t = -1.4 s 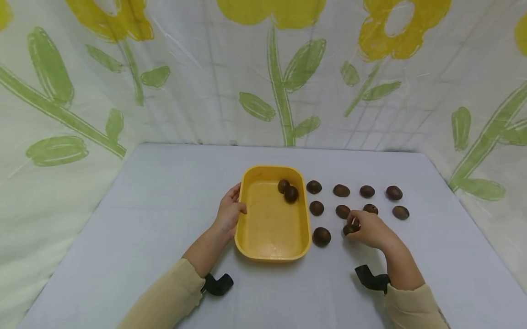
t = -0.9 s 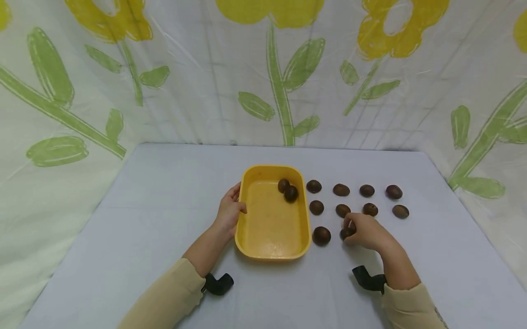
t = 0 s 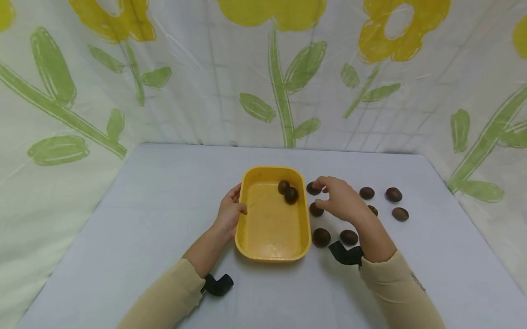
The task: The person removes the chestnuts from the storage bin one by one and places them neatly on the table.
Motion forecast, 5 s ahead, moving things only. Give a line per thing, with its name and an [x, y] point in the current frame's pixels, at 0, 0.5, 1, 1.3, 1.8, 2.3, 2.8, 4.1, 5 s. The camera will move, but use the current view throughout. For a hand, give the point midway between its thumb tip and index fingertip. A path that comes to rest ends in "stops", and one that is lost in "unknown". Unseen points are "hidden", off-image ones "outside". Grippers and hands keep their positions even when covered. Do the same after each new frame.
brown chestnut: [291, 195] [283, 198] [276, 201] [272, 202] [270, 201] [284, 196] [312, 195] [376, 228] [377, 234]
right hand: [311, 195] [269, 193] [271, 199] [266, 208] [264, 204] [276, 200] [302, 198] [367, 231] [370, 237]

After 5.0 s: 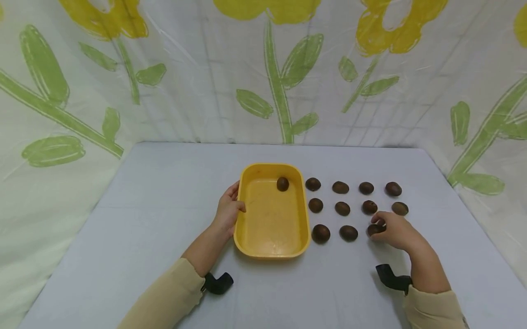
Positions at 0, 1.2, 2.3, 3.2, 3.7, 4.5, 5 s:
brown chestnut: [282, 184] [282, 184] [273, 185] [282, 185] [319, 193] [387, 216] [407, 229]
right hand: [369, 233] [283, 184] [267, 192] [273, 187] [310, 193] [378, 216] [399, 230]

